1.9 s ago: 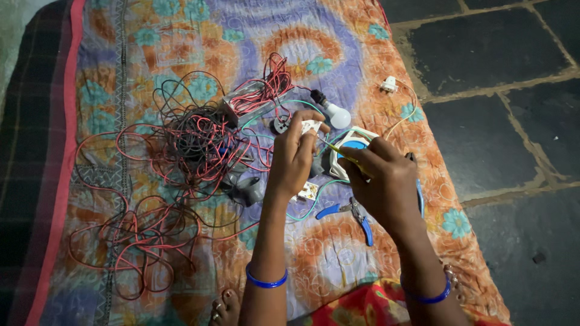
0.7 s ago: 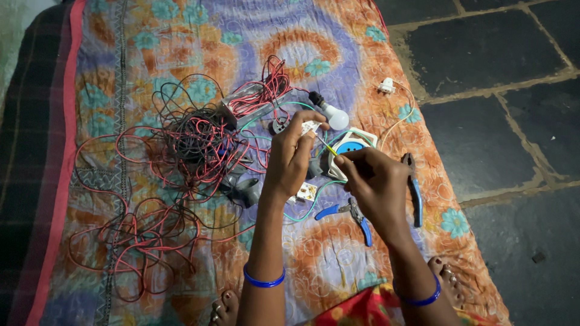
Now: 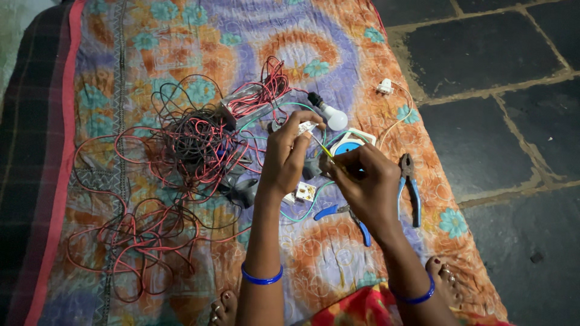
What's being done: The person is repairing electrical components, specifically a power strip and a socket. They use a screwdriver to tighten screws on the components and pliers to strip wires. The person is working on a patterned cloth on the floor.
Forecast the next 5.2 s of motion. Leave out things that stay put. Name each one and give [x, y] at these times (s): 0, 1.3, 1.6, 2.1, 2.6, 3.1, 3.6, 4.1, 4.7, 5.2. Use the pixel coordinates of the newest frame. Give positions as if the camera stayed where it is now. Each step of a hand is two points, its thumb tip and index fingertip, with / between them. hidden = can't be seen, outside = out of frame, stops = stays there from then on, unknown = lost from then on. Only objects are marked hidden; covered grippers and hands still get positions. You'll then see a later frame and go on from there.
white square socket: [306, 129] [310, 126] [310, 127] [306, 123] [306, 123] [305, 123] [305, 122] [294, 127] [283, 132] [288, 135]
left hand: [307, 133]/[319, 121] [308, 118]/[318, 118] [303, 118]/[320, 124] [300, 111]/[314, 117] [304, 114]/[315, 116] [305, 120]/[317, 123] [299, 112]/[313, 119] [308, 114]/[317, 117] [273, 113]/[289, 117] [274, 115]/[294, 119]
right hand: [327, 163]/[337, 160] [331, 168]/[330, 154] [341, 160]/[333, 161] [319, 161]/[324, 158] [321, 160]/[325, 158] [337, 148]/[333, 155] [322, 159]/[323, 148] [327, 156]/[323, 146] [316, 160]/[316, 149] [317, 161]/[313, 148]

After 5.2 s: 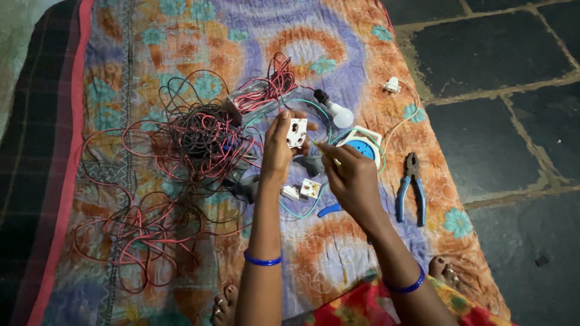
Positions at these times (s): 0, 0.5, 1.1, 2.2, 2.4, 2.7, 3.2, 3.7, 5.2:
yellow screwdriver: [330, 156] [331, 157] [330, 154] [348, 149] [337, 155] [341, 167] [358, 155] hidden hidden
white square socket: [296, 132] [299, 132] [303, 129] [286, 139] [299, 144] [311, 164] [342, 156] [321, 145] [319, 140]
left hand: [283, 112]/[302, 117] [286, 111]/[305, 117] [297, 114]/[313, 120] [289, 136]/[289, 120] [300, 141]/[301, 129] [313, 159]/[317, 154] [296, 165]/[293, 162] [289, 162]/[280, 155] [301, 154]/[292, 159]
right hand: [325, 159]/[321, 146] [326, 158]/[321, 145] [324, 157]/[320, 146] [337, 149]/[340, 155] [322, 158]/[321, 157] [326, 171]/[324, 173] [339, 161]/[351, 165] [320, 151]/[329, 145] [406, 112]/[408, 100]

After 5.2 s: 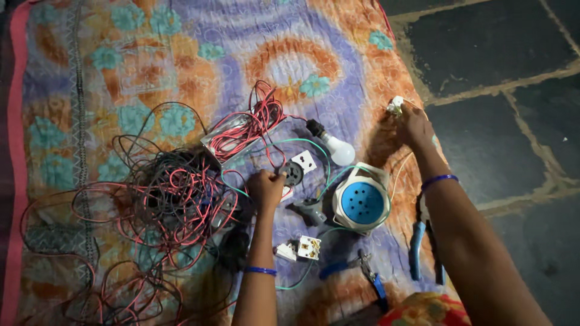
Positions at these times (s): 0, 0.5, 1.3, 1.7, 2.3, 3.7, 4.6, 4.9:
yellow screwdriver: hidden [401, 119] [392, 164] [418, 161] [380, 183] [370, 185] [370, 193] [425, 188]
white square socket: [304, 162] [304, 162] [305, 164] [346, 195] [356, 200] [350, 192] [343, 195] [355, 201]
white plug with cord: [396, 105] [393, 120] [384, 148] [403, 152] [363, 198] [353, 197] [348, 192] [363, 200]
left hand: [285, 174]/[275, 180] [286, 172]/[277, 169] [303, 169]/[298, 159] [349, 205]/[349, 181] [344, 197]/[342, 186] [341, 205]/[339, 201] [346, 205]/[339, 188] [359, 214]/[354, 196]
right hand: [398, 120]/[400, 106] [390, 128]/[397, 114] [397, 158]/[385, 156] [408, 166]/[397, 168] [368, 197]/[368, 188] [360, 200]/[360, 188] [362, 207]/[358, 189] [404, 199]/[415, 190]

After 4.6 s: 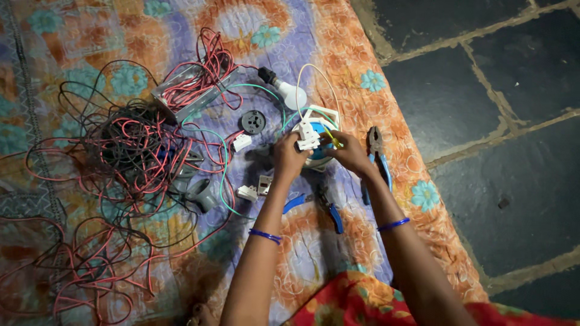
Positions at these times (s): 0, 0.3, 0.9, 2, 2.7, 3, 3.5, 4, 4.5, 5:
yellow screwdriver: [333, 139] [381, 129] hidden [371, 145] [375, 143] [376, 143] [370, 141] [380, 137] [374, 125] [371, 139]
white square socket: [308, 142] [319, 145] [354, 135] [350, 141] [353, 138] [351, 137] stops
white plug with cord: [307, 131] [317, 135] [354, 125] [360, 145] [354, 132] [352, 126] [350, 124] [345, 116] [347, 115] [340, 104]
blue-handled combination pliers: [376, 158] [373, 155] [356, 194] [342, 203] stops
left hand: [312, 152]/[305, 137] [323, 158]/[317, 141] [352, 146]/[349, 130] [345, 149]/[344, 139] [348, 137]/[348, 129] [350, 131]/[346, 126] [348, 132]/[345, 123] [345, 123]/[344, 117] [347, 121]/[345, 116] [339, 110]/[339, 105]
right hand: [326, 152]/[322, 136] [363, 141]/[373, 133] [344, 188]/[357, 186] [360, 151]/[366, 147] [362, 147]/[369, 144] [367, 146]/[370, 140] [358, 140]/[358, 139] [369, 135]/[370, 132] [361, 124]/[360, 124] [361, 139]/[358, 141]

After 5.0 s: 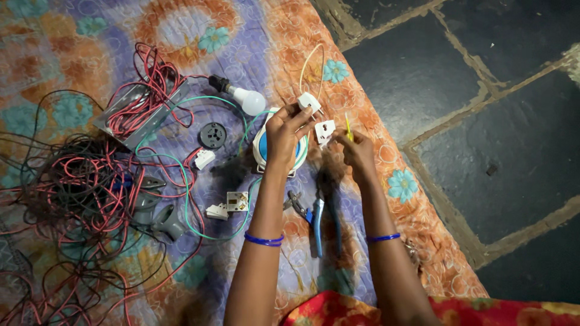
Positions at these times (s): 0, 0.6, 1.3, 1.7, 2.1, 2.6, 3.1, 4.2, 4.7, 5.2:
yellow screwdriver: [349, 132] [308, 116] [302, 119] [297, 114] [281, 137] [291, 155] [285, 152] [259, 154] [253, 154] [252, 156]
white plug with cord: [308, 103] [266, 107] [262, 129] [266, 135] [255, 130] [254, 129] [254, 127] [231, 135] stops
left hand: [308, 110]/[308, 105] [261, 117]/[263, 112] [272, 141]/[251, 122] [251, 141]/[256, 128] [239, 140]/[245, 131] [239, 140]/[244, 128] [242, 138]/[247, 127] [216, 129]/[227, 128] [216, 127]/[236, 131] [222, 129]/[245, 140]
right hand: [339, 134]/[337, 136] [318, 132]/[316, 118] [282, 124]/[289, 119] [275, 128]/[284, 115] [289, 146]/[285, 133] [284, 159]/[280, 146] [284, 155]/[281, 145] [259, 161]/[253, 151] [264, 158]/[260, 160] [257, 163]/[257, 157]

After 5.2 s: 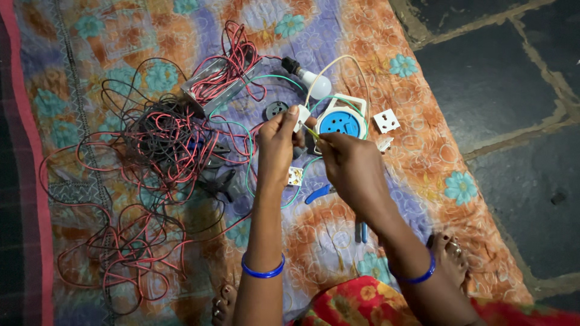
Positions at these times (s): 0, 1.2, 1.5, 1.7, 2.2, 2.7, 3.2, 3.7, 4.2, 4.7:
yellow screwdriver: [316, 136] [304, 140] [306, 145] [303, 140] [308, 143] stops
white plug with cord: [301, 117] [288, 122] [288, 122] [288, 121] [290, 121] stops
left hand: [293, 108]/[312, 122] [287, 114]/[288, 132] [286, 116]/[292, 128] [285, 113]/[293, 127] [288, 115]/[290, 132] [287, 114]/[291, 129] [289, 112]/[297, 126] stops
right hand: [321, 144]/[321, 139] [301, 150]/[309, 139] [304, 150]/[309, 144] [306, 149]/[304, 140] [313, 146]/[313, 138] [309, 149]/[311, 138] [307, 148]/[313, 136] [311, 148]/[316, 137] stops

